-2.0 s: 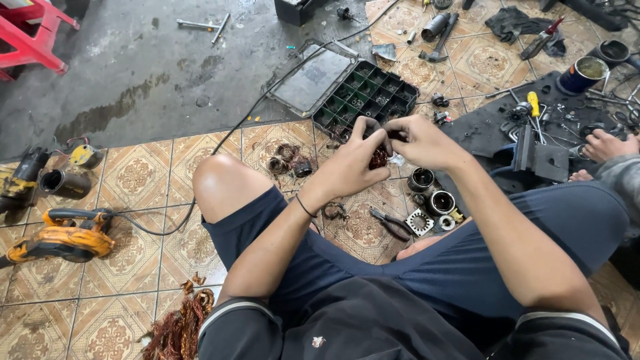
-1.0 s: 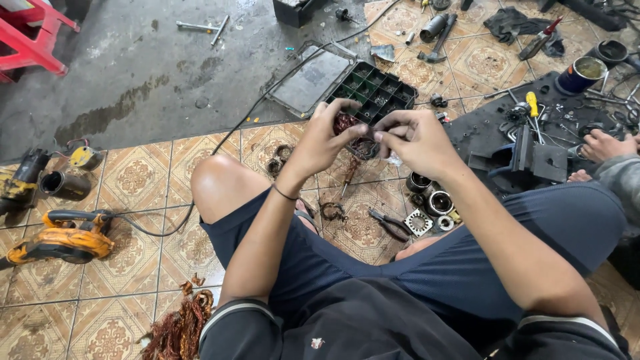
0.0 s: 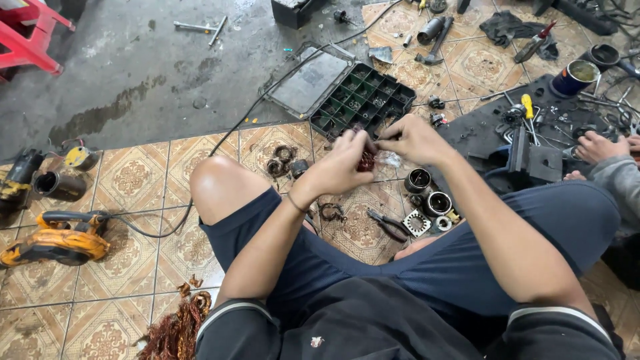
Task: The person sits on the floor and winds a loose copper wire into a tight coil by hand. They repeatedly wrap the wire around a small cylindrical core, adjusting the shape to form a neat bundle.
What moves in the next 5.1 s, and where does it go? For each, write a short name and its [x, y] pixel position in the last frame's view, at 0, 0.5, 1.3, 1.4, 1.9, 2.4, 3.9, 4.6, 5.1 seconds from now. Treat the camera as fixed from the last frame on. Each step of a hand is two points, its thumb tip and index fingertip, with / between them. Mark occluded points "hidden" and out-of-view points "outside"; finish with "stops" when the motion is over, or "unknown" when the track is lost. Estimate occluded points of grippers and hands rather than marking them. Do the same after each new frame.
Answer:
copper wire ball: [363, 159] [339, 117] [367, 154] [371, 159] [369, 152] [361, 138] [355, 144] [374, 164] [361, 164]
left hand: [373, 183]/[370, 154] [351, 126]/[348, 100] [381, 173]/[381, 142] [383, 178]/[382, 147] [377, 170]/[378, 140] [369, 148]/[375, 106] [379, 161]/[371, 146] [379, 183]/[382, 169] [364, 183]/[374, 153]
right hand: [376, 152]/[372, 150] [382, 131]/[375, 137] [370, 142]/[373, 149] [371, 140]/[373, 147] [378, 127]/[370, 134] [377, 136]/[365, 131] [370, 162]/[375, 159] [383, 152]/[380, 143] [386, 143]/[383, 131]

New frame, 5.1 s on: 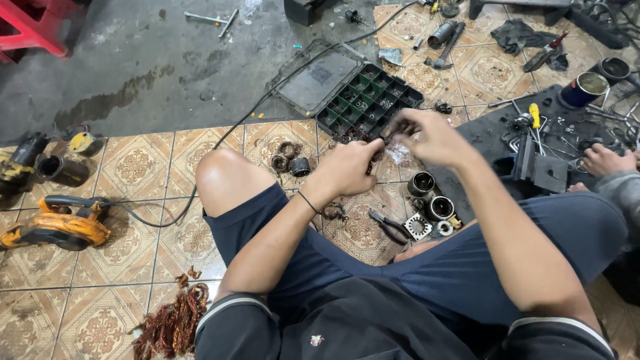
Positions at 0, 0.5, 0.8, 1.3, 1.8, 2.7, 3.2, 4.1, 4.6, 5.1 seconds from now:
copper wire ball: [368, 163] [355, 138] [348, 119] [343, 120] [377, 153] [370, 137] [356, 126] [372, 120] [371, 116] [383, 114]
left hand: [370, 181]/[381, 152] [385, 131]/[372, 126] [339, 96]/[354, 105] [345, 102]/[342, 97] [386, 170]/[391, 148] [385, 148]/[375, 131] [352, 101]/[359, 111] [371, 128]/[362, 104] [364, 117]/[367, 97] [389, 137]/[385, 97]
right hand: [394, 142]/[391, 131] [394, 131]/[391, 127] [357, 159]/[347, 148] [358, 151]/[350, 143] [387, 132]/[386, 135] [387, 137]/[379, 130] [371, 148]/[363, 129] [381, 135]/[378, 94] [375, 130]/[377, 92] [389, 126]/[390, 91]

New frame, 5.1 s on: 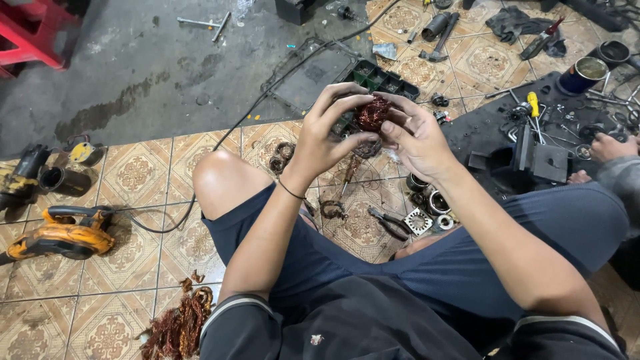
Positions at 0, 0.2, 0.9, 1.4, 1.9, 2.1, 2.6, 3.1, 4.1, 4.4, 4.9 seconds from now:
copper wire ball: [372, 113] [371, 111] [354, 117] [357, 118] [352, 123] [358, 141] [363, 164] [369, 139] [367, 147] [373, 152] [369, 136]
left hand: [378, 136]/[371, 96] [374, 135]/[364, 101] [346, 107]/[337, 108] [343, 106]/[335, 105] [344, 106]/[343, 98] [359, 134]/[365, 113] [370, 172]/[379, 154] [377, 151]/[380, 126] [370, 151]/[369, 130] [382, 158]/[379, 140] [373, 145]/[375, 130]
right hand: [379, 125]/[379, 90] [377, 123]/[378, 86] [358, 133]/[367, 97] [356, 132]/[368, 103] [373, 146]/[370, 110] [392, 153]/[387, 122] [389, 164]/[387, 150] [383, 127]/[380, 109] [375, 123]/[376, 112] [376, 117]/[376, 106] [379, 119]/[376, 107]

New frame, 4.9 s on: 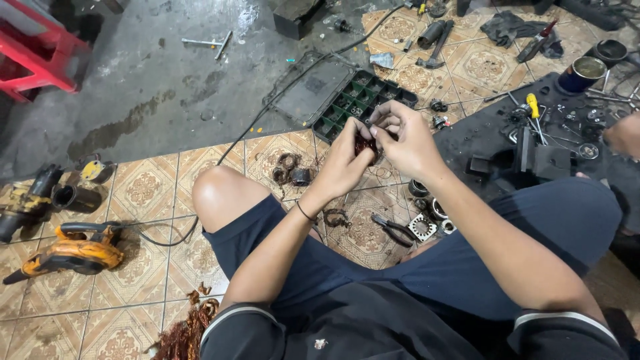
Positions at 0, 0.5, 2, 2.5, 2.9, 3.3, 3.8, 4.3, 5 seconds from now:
copper wire ball: [364, 145] [359, 135] [349, 108] [360, 109] [360, 124] [355, 127] [343, 131] [343, 133] [340, 144]
left hand: [368, 154]/[370, 139] [367, 141]/[367, 123] [338, 103]/[336, 101] [347, 110]/[352, 91] [351, 129]/[377, 104] [359, 118]/[371, 118] [365, 123]/[364, 118] [332, 114]/[333, 110] [332, 126]/[333, 118]
right hand: [373, 128]/[370, 117] [371, 131]/[365, 117] [351, 129]/[358, 91] [363, 131]/[368, 95] [358, 143]/[359, 106] [355, 145]/[357, 111] [357, 141]/[372, 107] [362, 147]/[372, 126] [356, 172]/[355, 159]

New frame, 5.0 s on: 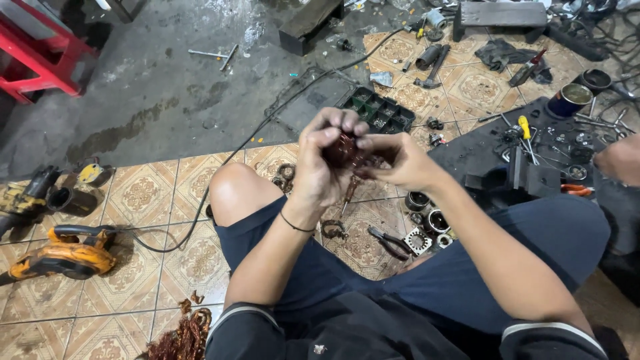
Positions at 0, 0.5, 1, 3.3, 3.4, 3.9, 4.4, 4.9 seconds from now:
copper wire ball: [343, 151] [292, 90] [185, 40] hidden hidden hidden [238, 16] [382, 106]
left hand: [337, 132]/[338, 126] [301, 73]/[301, 69] [198, 19]/[198, 15] unknown
right hand: [357, 178]/[356, 167] [338, 182]/[326, 160] [381, 144]/[372, 154] [511, 118]/[510, 111] [551, 111]/[552, 101] [456, 166]/[451, 151] [396, 134]/[369, 99] [399, 132]/[400, 116]

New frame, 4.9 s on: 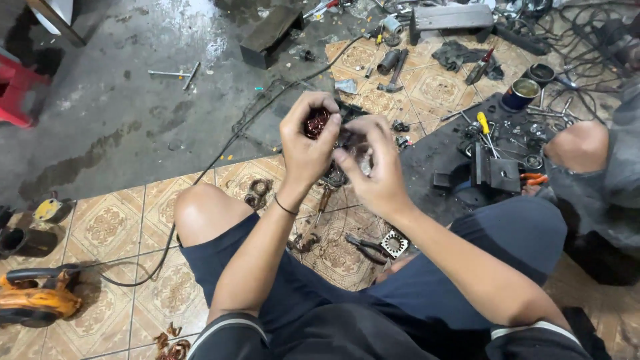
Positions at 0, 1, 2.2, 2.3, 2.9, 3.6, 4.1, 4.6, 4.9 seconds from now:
copper wire ball: [318, 124] [310, 134] [315, 144] [315, 144] [317, 146] [344, 109] [343, 110] [338, 109] [340, 115]
left hand: [336, 112]/[335, 110] [302, 112]/[303, 111] [298, 131]/[312, 125] [298, 132]/[312, 125] [287, 131]/[312, 117] [351, 132]/[320, 89] [349, 135]/[321, 92] [335, 132]/[320, 95] [332, 129]/[327, 98]
right hand: [340, 147]/[341, 131] [330, 142]/[327, 137] [337, 151]/[323, 128] [337, 151]/[324, 126] [336, 153]/[326, 124] [361, 122]/[369, 99] [356, 121]/[364, 97] [356, 126]/[364, 103] [360, 126]/[365, 93]

